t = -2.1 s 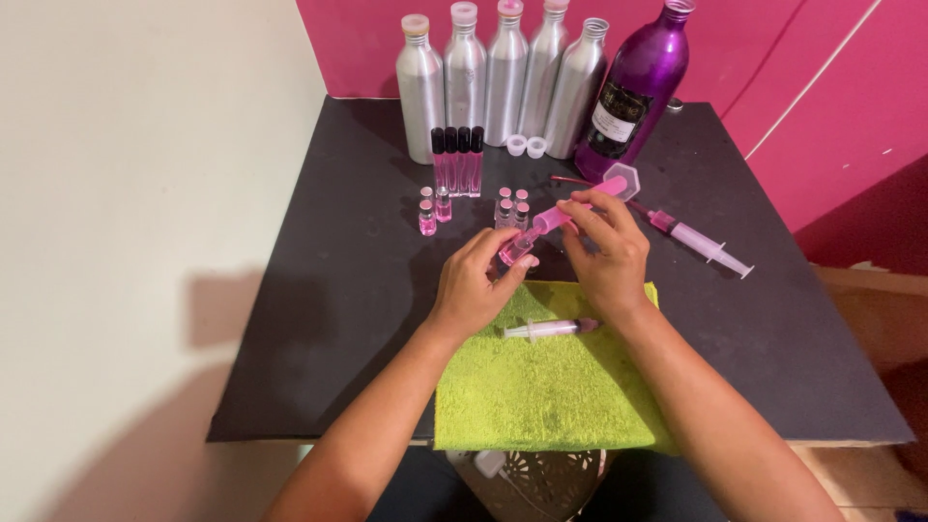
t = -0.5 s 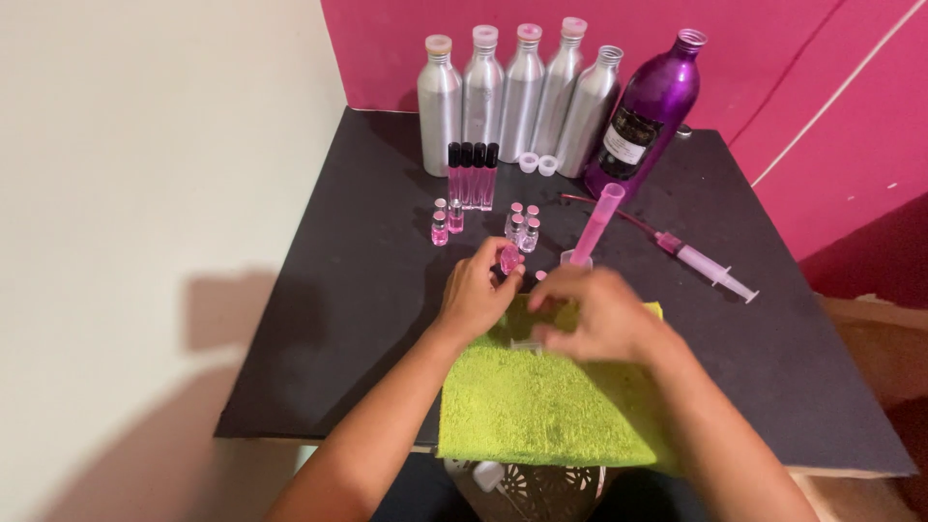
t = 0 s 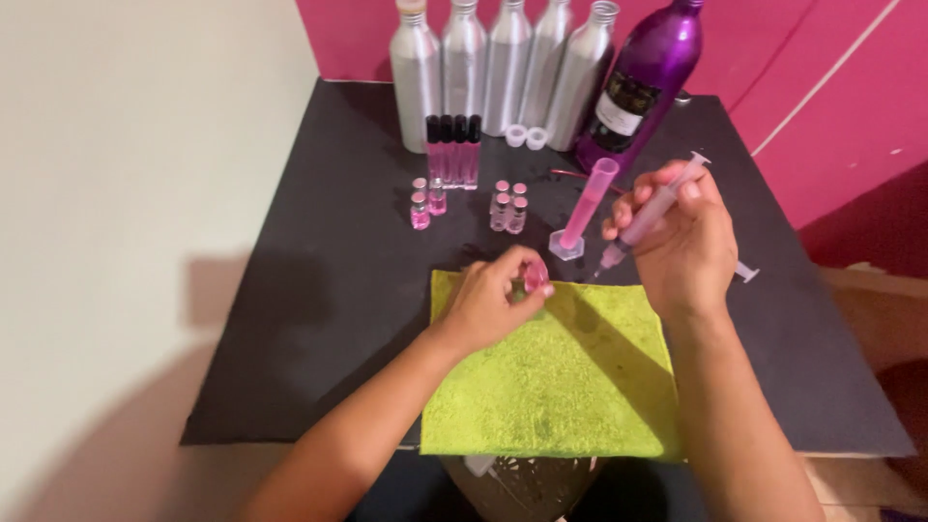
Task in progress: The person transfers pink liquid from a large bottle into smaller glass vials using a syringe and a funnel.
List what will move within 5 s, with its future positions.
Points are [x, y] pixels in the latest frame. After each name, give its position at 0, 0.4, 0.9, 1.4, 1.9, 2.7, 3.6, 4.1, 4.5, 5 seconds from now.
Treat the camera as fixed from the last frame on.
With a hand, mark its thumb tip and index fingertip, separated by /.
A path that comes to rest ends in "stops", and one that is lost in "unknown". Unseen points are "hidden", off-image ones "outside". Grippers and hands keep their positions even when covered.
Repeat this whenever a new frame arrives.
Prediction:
small glass vial: [535, 276] [556, 303] [561, 310] [561, 308] [562, 308] [563, 304] [557, 297] [486, 233] [492, 244] [496, 240]
small syringe with needle: [652, 212] [669, 212] [659, 229] [654, 243] [650, 242] [628, 248] [697, 238] [509, 299] [527, 301] [527, 301]
left hand: [547, 297]/[544, 274] [563, 317]/[563, 295] [575, 333]/[561, 308] [570, 328]/[558, 305] [563, 322]/[568, 298] [573, 318]/[569, 297] [568, 322]/[560, 299] [500, 246]/[486, 227] [506, 256]/[494, 237] [516, 251]/[495, 235]
right hand: [685, 191]/[658, 176] [727, 182]/[691, 179] [741, 192]/[669, 231] [699, 210]/[672, 246] [691, 220]/[658, 228] [682, 219]/[640, 218] [771, 219]/[705, 215] [496, 287]/[516, 272] [522, 272]/[526, 241] [461, 473]/[466, 445]

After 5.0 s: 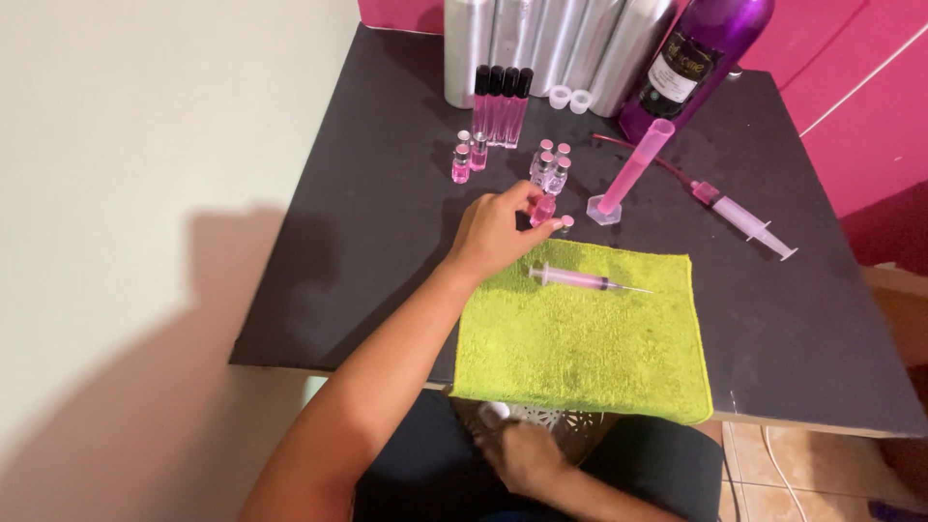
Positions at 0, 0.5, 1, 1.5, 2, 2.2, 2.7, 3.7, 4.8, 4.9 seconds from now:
small glass vial: [542, 210] [543, 211] [540, 204] [541, 207] [535, 201] [534, 203] [536, 204] [541, 224] [531, 202] [525, 195]
small pink-topped vial cap: [566, 222] [566, 222] [566, 222] [566, 222] [566, 222] [566, 222] [566, 222] [553, 217] [539, 181] [540, 173]
left hand: [562, 224]/[541, 205] [561, 223]/[545, 203] [559, 219]/[542, 196] [557, 219]/[540, 199] [551, 213]/[536, 196] [550, 217]/[536, 196] [550, 216]/[536, 196] [552, 239]/[546, 215] [551, 205]/[530, 194] [545, 196]/[522, 189]
right hand: [479, 441]/[485, 414] [487, 417]/[524, 434] [464, 451]/[467, 413] [464, 492]/[459, 483] [582, 264]/[604, 232] [562, 291]/[564, 256] [581, 215]/[581, 193] [550, 216]/[574, 216] [537, 183]/[555, 189] [529, 189]/[536, 152]

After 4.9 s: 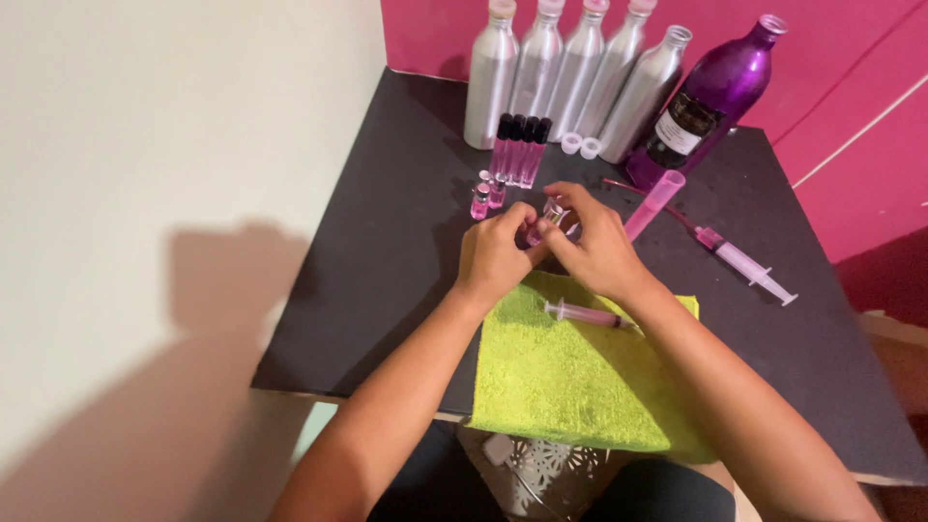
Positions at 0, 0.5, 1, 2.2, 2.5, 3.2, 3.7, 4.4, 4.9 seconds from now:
small glass vial: [536, 232] [516, 211] [520, 216] [521, 213] [521, 213] [515, 222] stops
small pink-topped vial cap: [554, 213] [523, 194] [518, 204] [520, 200] [522, 198] [520, 207] stops
tall slim glass vial: [531, 165] [531, 165] [531, 165] [531, 165] [531, 165] [531, 165] [551, 170] [583, 271] [565, 280]
black spray cap: [542, 130] [542, 130] [542, 130] [542, 130] [542, 130] [542, 130] [565, 135] [609, 239] [598, 268]
left hand: [554, 234]/[533, 226] [521, 219]/[506, 206] [484, 223]/[470, 205] [486, 223]/[487, 193] [486, 224]/[489, 196] [486, 227]/[484, 193] [489, 228]/[483, 188] [594, 290]/[566, 253] [581, 275]/[552, 272]
right hand: [540, 227]/[547, 192] [518, 222]/[527, 195] [509, 226]/[515, 205] [503, 227]/[515, 206] [505, 227]/[516, 206] [521, 239]/[535, 204] [558, 142]/[558, 112] [569, 248]/[581, 242] [588, 267]/[586, 249]

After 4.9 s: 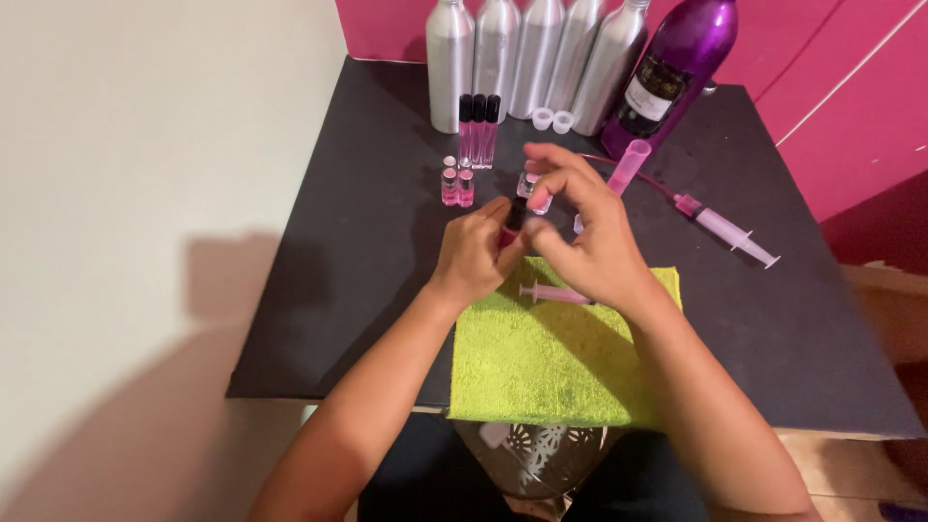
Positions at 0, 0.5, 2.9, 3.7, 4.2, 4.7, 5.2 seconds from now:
large syringe with red tube: [724, 229] [724, 229] hidden hidden [796, 291] [719, 269] [687, 208]
tall slim glass vial: [508, 236] [506, 225] [502, 209] [515, 220] stops
black spray cap: [516, 215] [645, 190] [612, 282] stops
left hand: [540, 235]/[515, 236] [531, 224]/[508, 235] [525, 215]/[497, 228] [541, 229]/[513, 232] [548, 231]/[514, 238] stops
right hand: [537, 224]/[532, 205] [619, 197]/[633, 166] unknown

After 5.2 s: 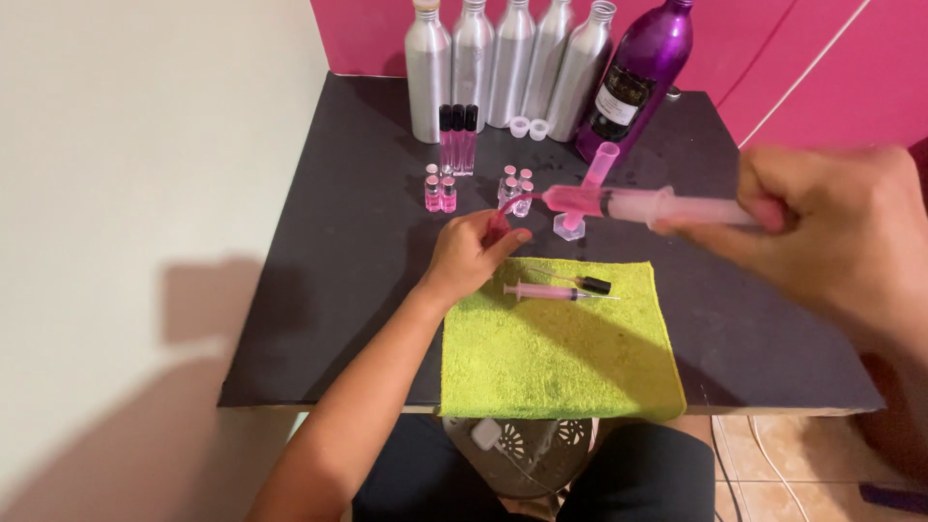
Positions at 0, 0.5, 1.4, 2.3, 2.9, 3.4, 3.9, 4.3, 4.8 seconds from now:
large syringe with red tube: [645, 206] [661, 172] [627, 284] [689, 286] [696, 294] [715, 312] stops
tall slim glass vial: [496, 231] [491, 228] [487, 222] [464, 215] [469, 217] [493, 229] [502, 243] [509, 246] [509, 253]
black spray cap: [594, 286] [594, 286] [594, 286] [594, 286] [594, 286] [590, 288] [602, 231] [585, 234] [532, 243]
left hand: [527, 236]/[497, 251] [525, 230]/[493, 247] [516, 224]/[484, 247] [494, 209]/[469, 231] [499, 215]/[463, 241] [520, 237]/[502, 237] [526, 245]/[511, 246] [529, 251]/[512, 247] [530, 259]/[516, 251]
right hand: [667, 225]/[804, 235] [678, 198]/[797, 140] [677, 345]/[629, 269] [713, 316]/[711, 289] [699, 306]/[715, 282] [599, 305]/[589, 274] [616, 240]/[601, 216] [591, 244]/[578, 219] [519, 252]/[534, 237]

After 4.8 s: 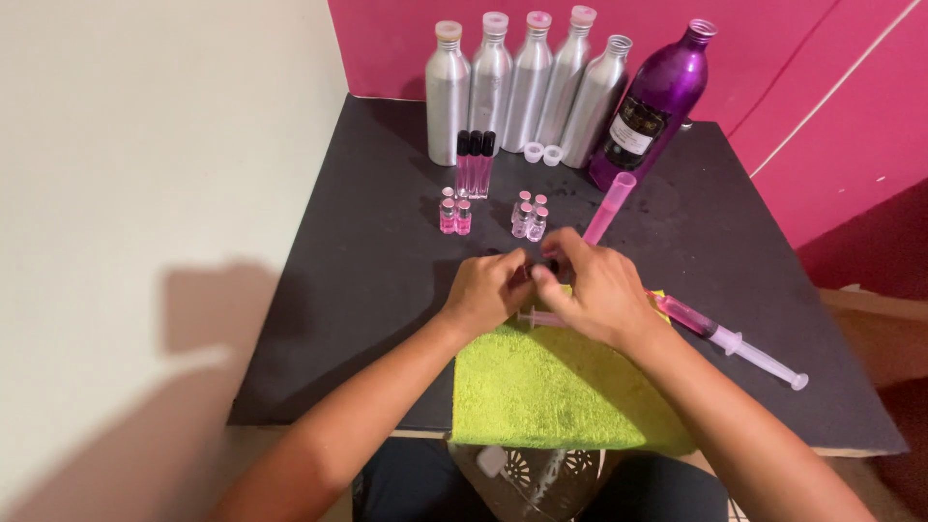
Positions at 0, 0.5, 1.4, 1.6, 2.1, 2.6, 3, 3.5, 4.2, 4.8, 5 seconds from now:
tall slim glass vial: [521, 276] [508, 267] [424, 145] [421, 157] [429, 179] [429, 180] [436, 175] stops
black spray cap: [545, 267] [530, 251] [443, 98] [429, 119] [429, 145] stops
tall slim glass vial: [484, 175] [484, 175] [484, 175] [484, 175] [484, 175] [484, 175] [476, 180] [476, 205] [502, 252] [484, 239] [480, 239]
black spray cap: [487, 144] [487, 144] [487, 144] [487, 144] [485, 148] [484, 152] [482, 154] [486, 165] [514, 229] [652, 208] [613, 289]
left hand: [540, 281]/[526, 273] [534, 266]/[516, 267] [518, 248]/[499, 249] [517, 251]/[501, 254] [522, 260]/[507, 260] [523, 262]/[510, 261] [522, 258]/[509, 257] [513, 230]/[462, 220] [521, 251]/[506, 266] [505, 236]/[493, 261] [501, 237]/[485, 262]
right hand: [531, 275]/[545, 260] [526, 262]/[549, 251] [447, 113]/[453, 100] [432, 130]/[436, 117] [435, 157]/[438, 144] [443, 161]/[444, 134] [467, 149]/[457, 130] [488, 181]/[492, 174] [515, 227]/[512, 200] [627, 225]/[626, 208] [618, 296]/[623, 280]

